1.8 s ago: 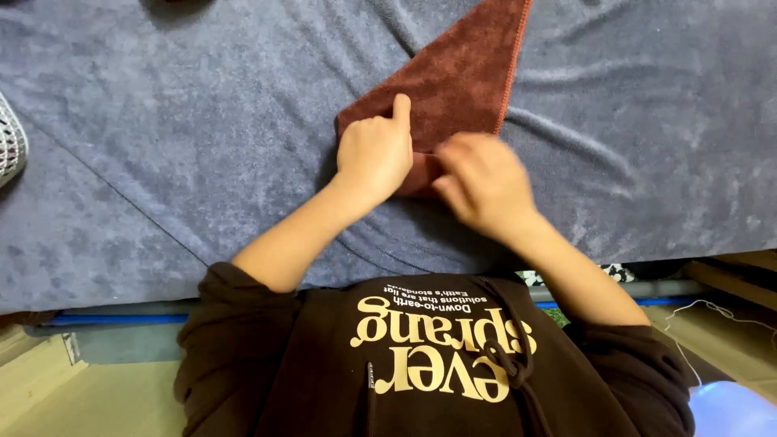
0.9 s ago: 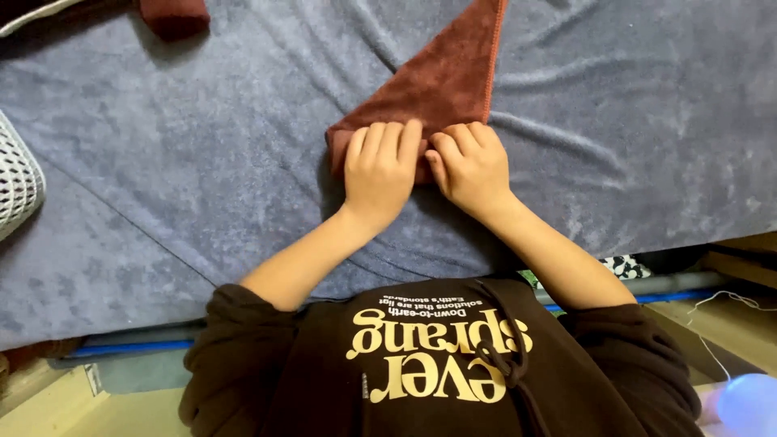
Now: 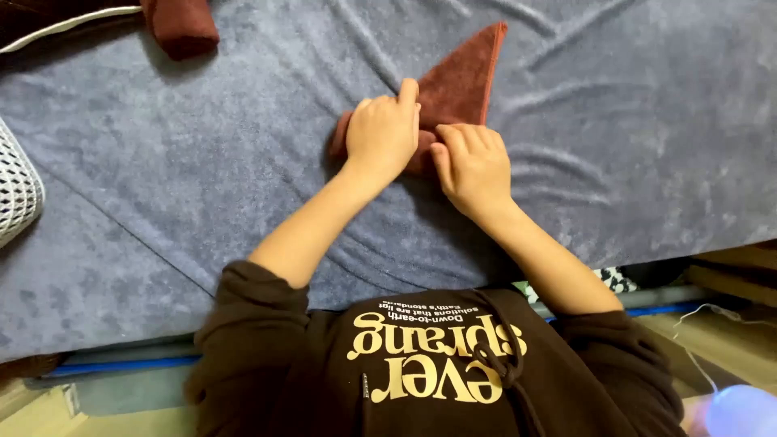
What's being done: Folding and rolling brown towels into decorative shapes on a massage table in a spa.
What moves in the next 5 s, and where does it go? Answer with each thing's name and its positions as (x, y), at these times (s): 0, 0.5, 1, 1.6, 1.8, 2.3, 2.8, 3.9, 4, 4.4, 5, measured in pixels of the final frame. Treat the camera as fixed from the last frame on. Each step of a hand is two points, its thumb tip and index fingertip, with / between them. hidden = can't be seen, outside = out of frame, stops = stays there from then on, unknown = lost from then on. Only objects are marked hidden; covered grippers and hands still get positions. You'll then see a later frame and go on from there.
brown towel: (430, 127) (429, 117) (443, 95) (443, 91) (437, 87) (440, 68) (451, 46) (510, 65) (518, 67) (520, 58) (490, 85)
left hand: (416, 108)/(406, 96) (428, 93)/(420, 88) (445, 84)/(438, 65) (450, 46)/(438, 43) (459, 84)/(452, 66) (466, 35)/(446, 37) (453, 99)/(477, 15) (548, 18)/outside (552, 13)/outside (569, 43)/outside (550, 40)/(560, 17)
right hand: (438, 142)/(440, 133) (436, 122)/(440, 124) (447, 105)/(450, 105) (454, 93)/(457, 84) (460, 80)/(461, 82) (466, 61)/(467, 58) outside/(479, 29) outside outside outside (574, 21)/outside

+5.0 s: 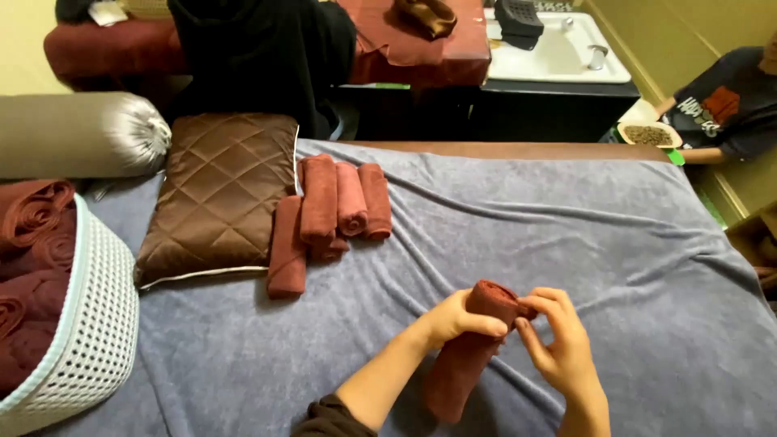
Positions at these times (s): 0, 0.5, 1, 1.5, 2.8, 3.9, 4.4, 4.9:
left hand: (503, 329)/(512, 314) (493, 304)/(499, 323) (496, 308)/(496, 287) (492, 299)/(491, 295) (494, 306)/(499, 305) (492, 306)/(488, 302) (493, 310)/(498, 310) (493, 319)/(493, 317)
right hand: (521, 319)/(520, 303) (506, 306)/(509, 292) (495, 301)/(503, 301) (493, 300)/(491, 297) (495, 290)/(489, 306) (492, 297)/(491, 304) (501, 302)/(500, 320) (501, 280)/(491, 312)

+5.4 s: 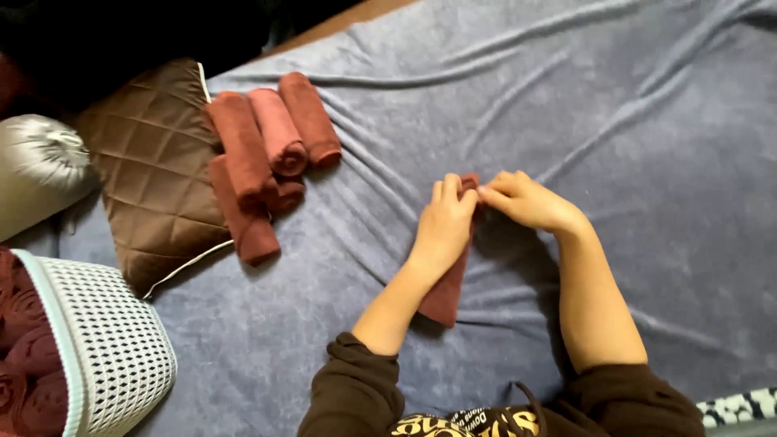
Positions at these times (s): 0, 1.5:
right hand: (483, 195)/(486, 206) (466, 200)/(469, 198)

